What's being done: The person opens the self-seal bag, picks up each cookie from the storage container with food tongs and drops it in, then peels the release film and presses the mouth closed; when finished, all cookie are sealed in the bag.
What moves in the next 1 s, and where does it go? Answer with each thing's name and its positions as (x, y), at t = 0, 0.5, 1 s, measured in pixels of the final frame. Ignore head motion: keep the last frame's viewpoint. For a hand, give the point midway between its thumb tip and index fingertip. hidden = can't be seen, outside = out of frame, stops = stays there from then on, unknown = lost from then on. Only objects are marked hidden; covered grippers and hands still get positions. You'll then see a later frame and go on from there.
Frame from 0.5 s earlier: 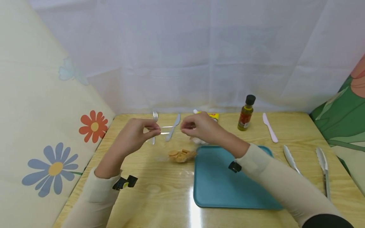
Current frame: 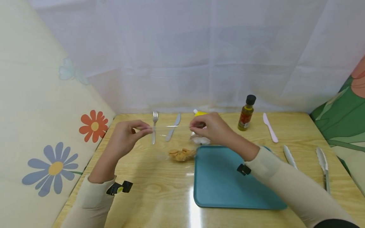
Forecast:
left hand: (141, 130) (137, 129) (130, 132)
right hand: (178, 129) (185, 128) (186, 131)

